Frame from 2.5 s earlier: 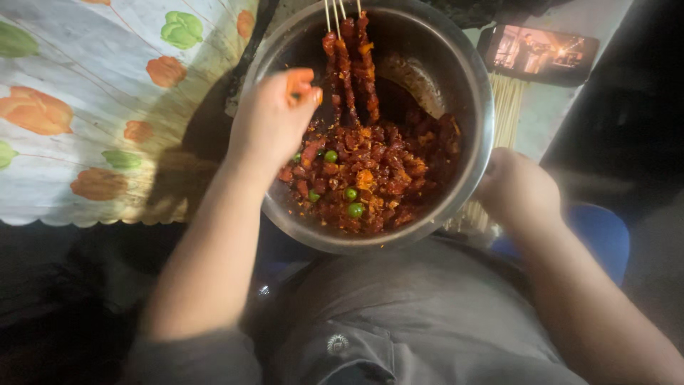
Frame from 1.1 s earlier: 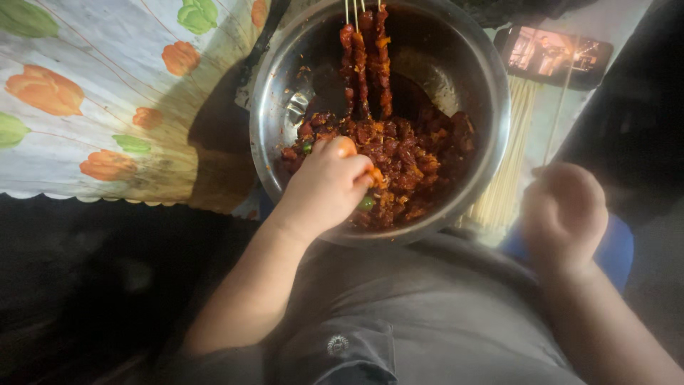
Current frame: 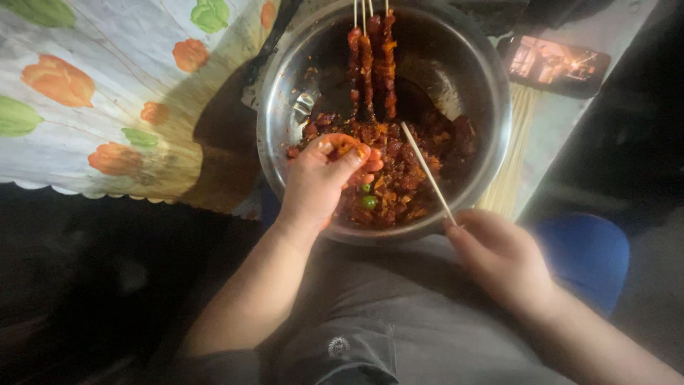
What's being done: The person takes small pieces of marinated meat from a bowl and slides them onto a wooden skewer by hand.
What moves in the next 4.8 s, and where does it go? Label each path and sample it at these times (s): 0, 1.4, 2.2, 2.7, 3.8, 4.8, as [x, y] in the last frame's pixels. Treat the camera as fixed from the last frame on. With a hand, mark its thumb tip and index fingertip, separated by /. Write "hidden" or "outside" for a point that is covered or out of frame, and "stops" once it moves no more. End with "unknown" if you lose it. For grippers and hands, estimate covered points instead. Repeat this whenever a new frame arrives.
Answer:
wooden skewer: [431, 178] [402, 188] [401, 205] [407, 196] [393, 194] [401, 189]
orange fatty meat piece: [354, 152] [367, 154] [376, 174] [383, 167] [366, 159] [368, 158]
left hand: [358, 150]/[363, 147] [362, 147]/[368, 137] [374, 165]/[389, 160] [370, 159]/[387, 147] [353, 141]/[375, 144] [345, 136]/[353, 126]
right hand: [455, 236]/[450, 224] [447, 243]/[446, 233] [447, 252]/[444, 243] [449, 247]/[447, 240] [440, 255]/[440, 238] [443, 239]/[444, 227]

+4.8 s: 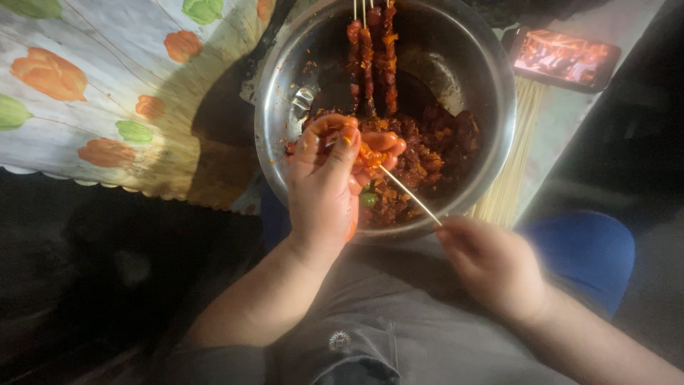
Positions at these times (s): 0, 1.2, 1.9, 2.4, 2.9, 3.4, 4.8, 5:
wooden skewer: [402, 187] [403, 185] [401, 183] [407, 184] [416, 174] [418, 175] [438, 162] [435, 164]
orange fatty meat piece: [369, 156] [382, 165] [384, 155] [392, 154] [416, 169] [414, 171] [446, 183] [444, 186]
left hand: [345, 135]/[354, 124] [367, 151]/[392, 152] [371, 146]/[396, 142] [379, 145]/[404, 148] [405, 165]/[431, 172] [387, 144]/[412, 130] [384, 179]/[382, 174] [387, 189]/[373, 183]
right hand: [444, 239]/[445, 226] [444, 236]/[442, 227] [438, 238]/[437, 229] [446, 238]/[433, 245] [447, 236]/[435, 235] [455, 237]/[446, 228] [465, 228]/[458, 219] [464, 230]/[456, 219]

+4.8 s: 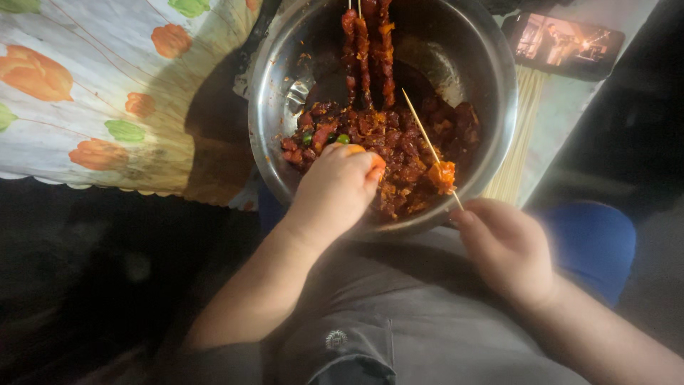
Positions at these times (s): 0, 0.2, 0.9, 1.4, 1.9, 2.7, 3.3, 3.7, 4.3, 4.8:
wooden skewer: [434, 154] [431, 156] [412, 173] [397, 182] [403, 180] [404, 182] [403, 185] [405, 182] [410, 187] [419, 174]
orange fatty meat piece: [442, 175] [441, 178] [427, 192] [417, 202] [420, 198] [422, 202] [422, 205] [424, 203] [428, 206] [434, 197]
red marinated meat piece: hidden hidden [356, 130] [349, 131] [366, 139] [368, 141] [373, 152] [378, 151] [391, 164] [427, 183]
left hand: [381, 172]/[378, 168] [383, 183]/[369, 176] [345, 125]/[362, 116] [334, 117]/[341, 105] [351, 130]/[361, 121] [353, 137]/[374, 131] [349, 133]/[371, 123] [360, 138]/[376, 127] [378, 151]/[395, 144] [412, 171]/[430, 161]
right hand: [463, 219]/[455, 211] [462, 221]/[454, 211] [453, 232]/[448, 223] [445, 239]/[444, 229] [446, 234]/[445, 225] [446, 237]/[446, 231] [446, 238]/[445, 232] [447, 237]/[446, 231] [451, 238]/[449, 231] [451, 232]/[448, 222]

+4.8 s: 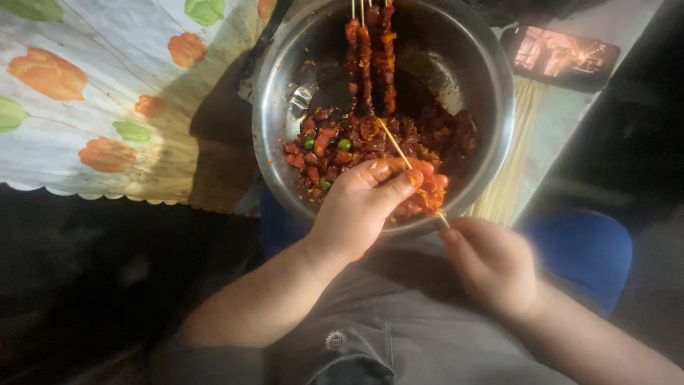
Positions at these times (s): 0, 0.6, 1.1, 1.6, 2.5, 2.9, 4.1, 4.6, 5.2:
wooden skewer: [417, 178] [436, 153] [433, 159] [418, 170] [400, 182] [404, 181] [416, 175] [441, 157] [436, 160]
orange fatty meat piece: [432, 200] [449, 181] [446, 184] [433, 193] [420, 204] [425, 204] [433, 203] [454, 186] [450, 188]
red marinated meat piece: [424, 186] [441, 161] [438, 165] [422, 176] [410, 191] [415, 191] [428, 188] [449, 169] [443, 172]
red marinated meat piece: hidden hidden hidden [358, 132] [363, 138] [367, 147] [417, 168] [436, 151] [430, 153]
left hand: [409, 174]/[428, 165] [354, 161]/[354, 153] [375, 164]/[376, 157] [343, 123]/[359, 110] [350, 126]/[358, 118] [347, 127]/[370, 124] [395, 169]/[413, 144] [382, 152]/[382, 133] [413, 185]/[406, 173]
right hand: [448, 235]/[446, 225] [465, 223]/[456, 211] [464, 229]/[455, 217] [455, 231]/[448, 218] [445, 239]/[440, 228] [451, 238]/[444, 227] [455, 240]/[449, 235] [471, 228]/[462, 220] [467, 228]/[459, 219]

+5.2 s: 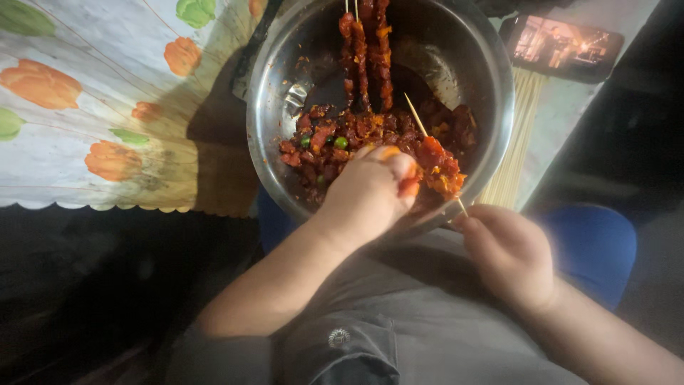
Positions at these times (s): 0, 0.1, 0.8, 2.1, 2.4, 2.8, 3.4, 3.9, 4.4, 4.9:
wooden skewer: [437, 157] [437, 156] [395, 176] [400, 177] [398, 177] [395, 188] [393, 189] [398, 184] stops
orange fatty meat piece: [451, 185] [451, 185] [421, 203] [426, 206] [425, 204] [421, 212] [420, 211] [424, 209] stops
red marinated meat piece: [445, 169] [445, 169] [411, 189] [417, 192] [414, 190] [411, 200] [410, 199] [414, 197] stops
red marinated meat piece: [431, 151] [430, 152] [395, 179] [401, 181] [399, 180] [395, 191] [393, 191] [399, 187] [399, 186] [404, 190]
red marinated meat piece: [408, 184] [395, 163] [348, 119] [352, 130] [350, 131] [351, 150] [354, 153] [364, 151] [367, 153] [381, 156]
left hand: [414, 182]/[406, 171] [401, 169]/[393, 157] [329, 112]/[345, 105] [337, 119]/[347, 106] [336, 124]/[345, 111] [341, 139]/[351, 126] [335, 138]/[342, 131] [354, 148]/[358, 141] [339, 138]/[348, 132] [367, 152]/[377, 144]
right hand: [468, 225]/[460, 217] [469, 225]/[461, 216] [446, 238]/[442, 227] [451, 239]/[447, 228] [450, 237]/[446, 227] [446, 242]/[444, 233] stops

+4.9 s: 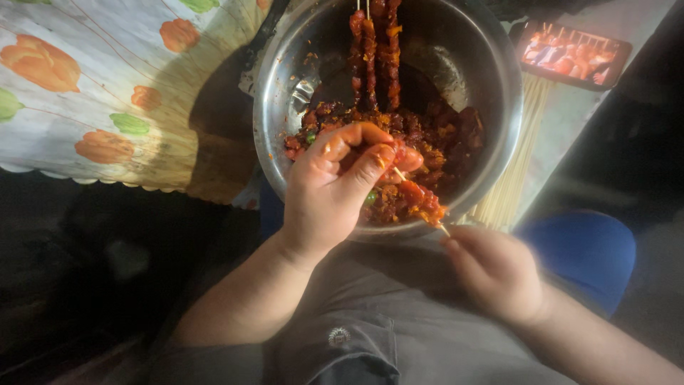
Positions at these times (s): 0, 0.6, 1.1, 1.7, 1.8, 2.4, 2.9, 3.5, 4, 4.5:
wooden skewer: [410, 186] [421, 188] [451, 162] [447, 164] [449, 163] [449, 160] [436, 169] [433, 171] [431, 171] [421, 174]
orange fatty meat piece: [434, 214] [440, 213] [463, 191] [459, 193] [460, 193] [461, 189] [451, 194] [448, 196] [446, 194] [439, 201]
red marinated meat piece: [425, 201] [435, 200] [459, 174] [454, 176] [456, 175] [456, 172] [444, 179] [442, 180] [440, 179] [432, 187]
red marinated meat piece: [411, 191] [427, 188] [453, 159] [447, 162] [449, 161] [449, 157] [434, 166] [431, 167] [429, 167] [420, 175]
red marinated meat piece: [395, 157] [419, 172] [446, 138] [441, 140] [443, 140] [443, 136] [426, 147] [423, 150] [421, 148] [411, 158]
red marinated meat piece: hidden hidden hidden hidden hidden [365, 144] [366, 139] [357, 133] [355, 134] [342, 116]
left hand: [381, 152]/[391, 144] [411, 181]/[421, 168] [349, 146]/[351, 128] [373, 153]/[376, 147] [367, 152]/[371, 145] [371, 146]/[373, 139] [359, 136]/[371, 118] [361, 131]/[365, 107] [364, 142]/[368, 113] [338, 114]/[355, 97]
right hand: [452, 246]/[450, 237] [460, 247]/[454, 240] [482, 235]/[472, 229] [477, 238]/[468, 229] [479, 238]/[470, 229] [480, 233]/[471, 225] [472, 239]/[461, 228] stops

